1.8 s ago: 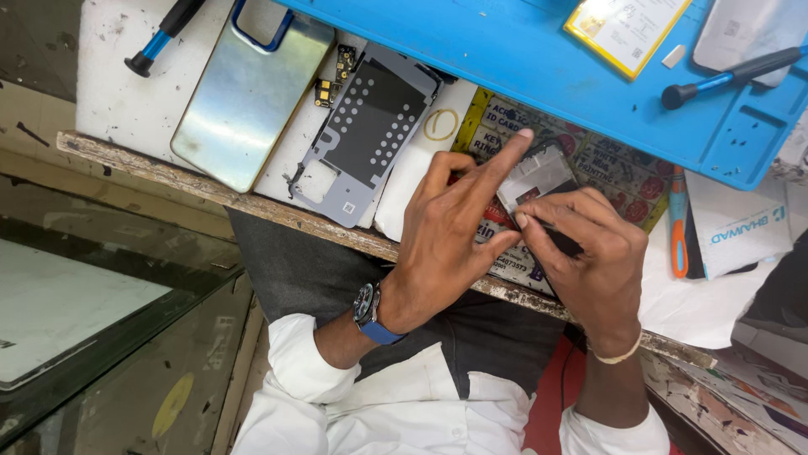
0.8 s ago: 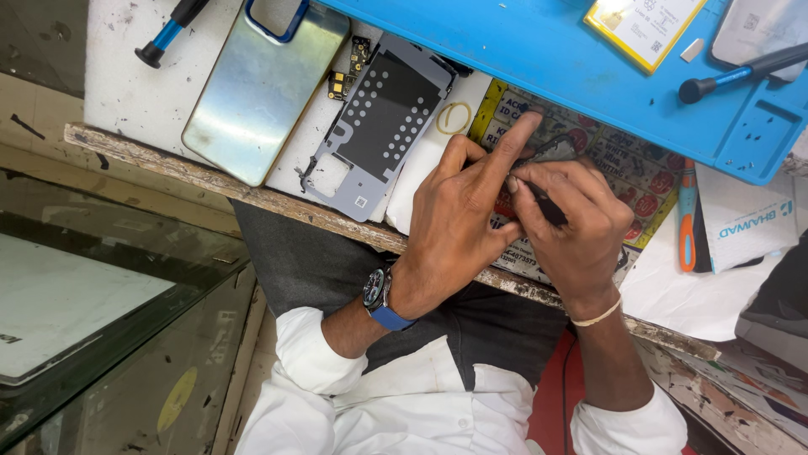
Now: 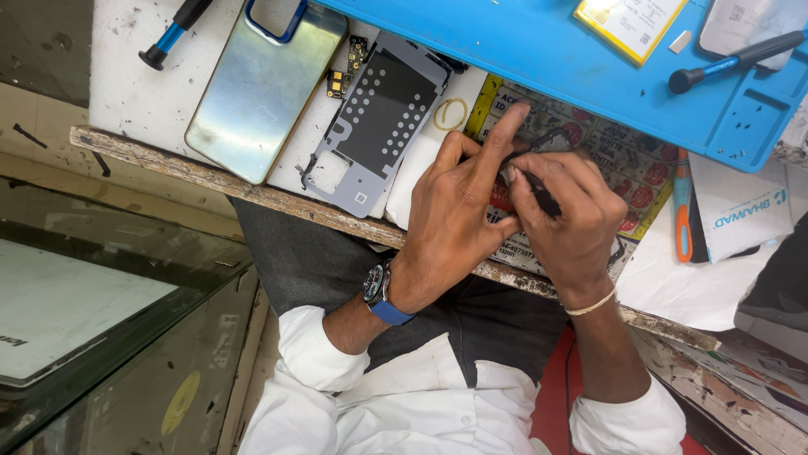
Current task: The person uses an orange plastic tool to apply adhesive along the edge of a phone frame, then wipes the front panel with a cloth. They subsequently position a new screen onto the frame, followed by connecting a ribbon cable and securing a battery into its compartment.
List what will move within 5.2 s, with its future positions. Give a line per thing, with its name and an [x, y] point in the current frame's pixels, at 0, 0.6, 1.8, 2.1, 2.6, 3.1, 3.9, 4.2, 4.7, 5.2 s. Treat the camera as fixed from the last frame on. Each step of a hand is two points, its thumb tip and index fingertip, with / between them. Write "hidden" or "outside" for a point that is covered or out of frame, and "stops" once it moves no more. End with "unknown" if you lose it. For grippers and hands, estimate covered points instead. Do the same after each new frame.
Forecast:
phone screen panel with black and silver back: [544, 198] [583, 211] [555, 225] [557, 217] [559, 216] [563, 218] [581, 220] [583, 220] [580, 200] [575, 199]
orange and blue toothbrush: [682, 202] [711, 178] [591, 193] [593, 188] [630, 221] [620, 217] [675, 277] [698, 274] [722, 274] [657, 272]
left hand: [522, 211]/[519, 102] [546, 245]/[553, 127] [510, 234]/[555, 105] [507, 226]/[539, 90] [507, 228]/[544, 93] [516, 235]/[550, 92] [513, 240]/[552, 146] [516, 241]/[555, 148] [522, 234]/[543, 152] [515, 229]/[535, 141]
right hand: [517, 171]/[523, 159] [712, 198]/[721, 187] [601, 199]/[572, 174] [589, 206]/[565, 186] [632, 224]/[622, 203] [610, 224]/[606, 202] [660, 286]/[670, 271] [683, 282]/[692, 263] [709, 291]/[714, 270] [647, 293]/[641, 270]

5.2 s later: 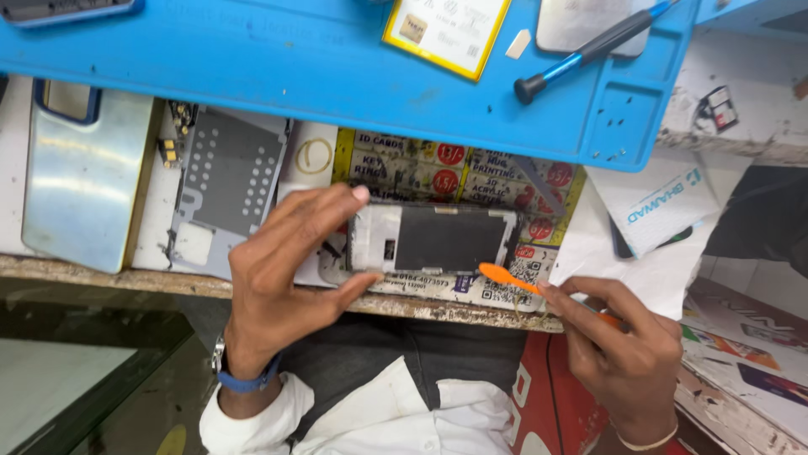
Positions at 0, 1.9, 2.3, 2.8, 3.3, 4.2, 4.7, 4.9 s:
phone screen panel with black and silver back: [433, 239] [408, 241] [425, 241] [426, 247] [425, 244] [426, 239] [428, 241] [433, 242]
orange and blue toothbrush: [550, 294] [579, 231] stops
blue rotary glue remover tool: hidden hidden [619, 390] [588, 351] [590, 349] [579, 342] stops
left hand: [384, 276]/[361, 191] [370, 277]/[356, 195] [376, 270]/[379, 204] [377, 270]/[384, 211] stops

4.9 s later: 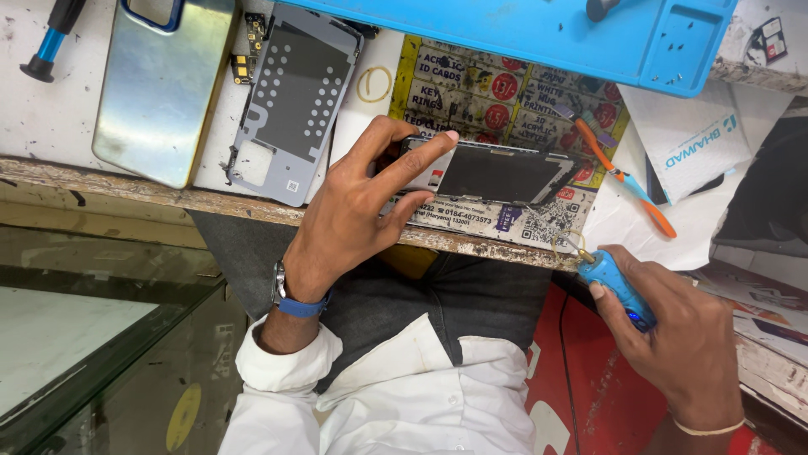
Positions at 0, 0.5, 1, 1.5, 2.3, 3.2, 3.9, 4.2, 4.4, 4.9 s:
phone screen panel with black and silver back: [492, 171] [487, 170] [488, 169] [483, 168] [484, 166] [482, 168] [469, 167] stops
blue rotary glue remover tool: [617, 288] [615, 284] [594, 276] [581, 272] [567, 268] [563, 263] [555, 294] [520, 307] [519, 304] [508, 304]
left hand: [431, 200]/[450, 135] [430, 200]/[447, 133] [427, 198]/[446, 130] [431, 198]/[446, 131] [431, 198]/[445, 129] [430, 198]/[443, 127] [426, 190]/[414, 142] [427, 194]/[411, 157] stops
right hand: [599, 285]/[613, 252] [598, 282]/[609, 242] [579, 275]/[590, 234] [565, 274]/[574, 230] [549, 269]/[555, 227] [545, 264]/[551, 221] [536, 287]/[547, 249] [506, 296]/[522, 262] [504, 292]/[522, 261] [498, 292]/[515, 259]

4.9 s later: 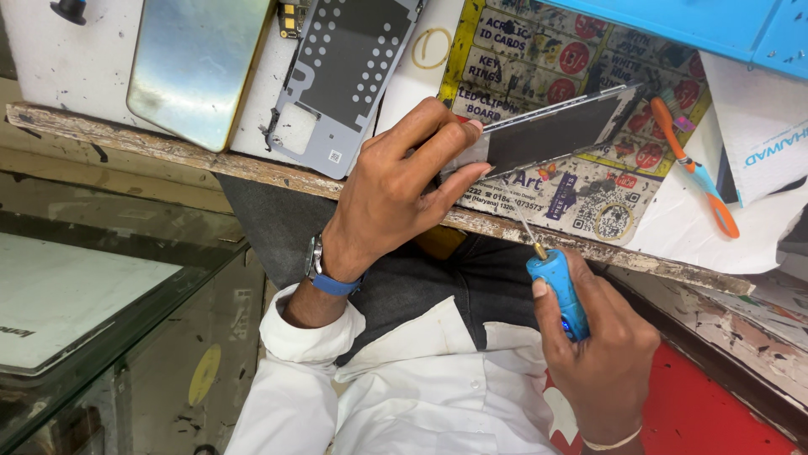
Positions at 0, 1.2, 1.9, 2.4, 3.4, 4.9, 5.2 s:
phone screen panel with black and silver back: [540, 133] [548, 128] [543, 126] [544, 126] [541, 122] [509, 93] [484, 103]
blue rotary glue remover tool: [558, 293] [549, 293] [588, 283] [595, 281] [625, 273] [637, 292] [621, 288]
left hand: [488, 171]/[477, 130] [489, 170]/[476, 126] [489, 167]/[477, 122] [489, 168]/[480, 124] [491, 164]/[480, 127] [496, 39]/outside [496, 32]/outside
right hand: [549, 280]/[571, 246] [536, 284]/[557, 248] [579, 265]/[607, 233] [580, 265]/[609, 233] [609, 253]/[641, 225] [619, 281]/[637, 242] [601, 280]/[617, 242]

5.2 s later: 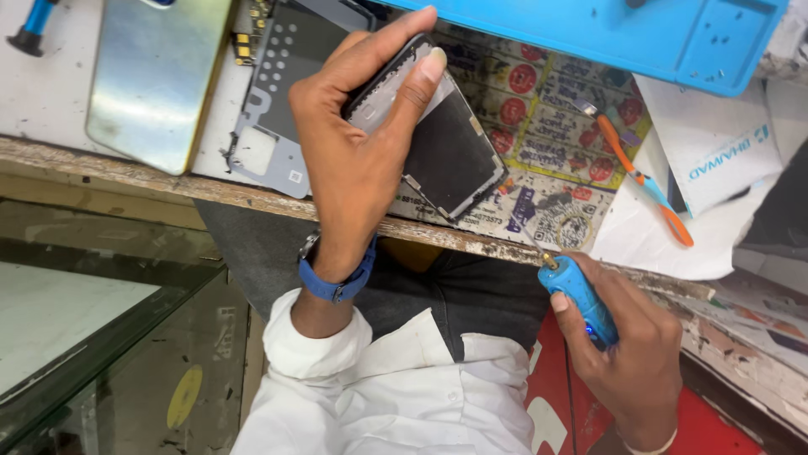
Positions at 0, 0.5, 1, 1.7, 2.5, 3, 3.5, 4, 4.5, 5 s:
phone screen panel with black and silver back: [436, 130] [424, 139] [421, 137] [430, 140] [453, 147] [480, 154] [477, 147] stops
blue rotary glue remover tool: [579, 300] [561, 312] [555, 315] [547, 325] [550, 370] [547, 349] [529, 363] [480, 380] [613, 213] [670, 233]
left hand: [437, 68]/[425, 30] [416, 70]/[407, 49] [414, 72]/[403, 51] [405, 64]/[391, 46] [442, 71]/[421, 49] [479, 71]/[456, 55] [528, 296]/[550, 283] [417, 253]/[445, 255] [17, 286]/outside [173, 324]/[58, 107]
right hand: [561, 292]/[574, 256] [541, 302]/[556, 272] [537, 307]/[550, 273] [529, 320]/[542, 290] [550, 361]/[538, 339] [556, 337]/[535, 320] [537, 358]/[523, 313] [500, 369]/[469, 342] [593, 213]/[639, 179] [188, 106]/outside

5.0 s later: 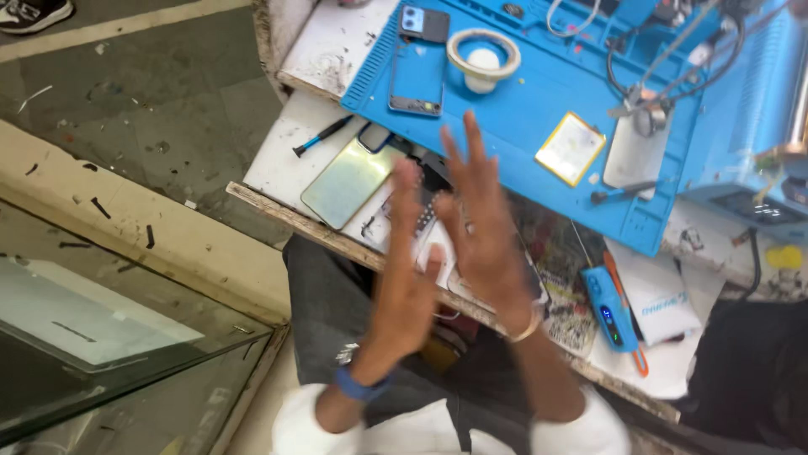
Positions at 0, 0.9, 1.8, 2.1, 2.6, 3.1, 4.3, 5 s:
phone screen panel with black and silver back: [525, 272] [525, 272] [517, 271] [518, 278] [514, 293] [517, 295] [543, 275] [522, 295]
crumpled white cloth: hidden hidden [534, 296] [542, 302] [542, 273] [538, 283] [570, 251] [565, 245]
left hand: [423, 248]/[392, 177] [391, 186]/[392, 146] [498, 272]/[489, 234] [498, 270]/[487, 245] [488, 258]/[539, 266] [517, 257]/[541, 234] [542, 240]/[563, 209] [522, 263]/[545, 237]

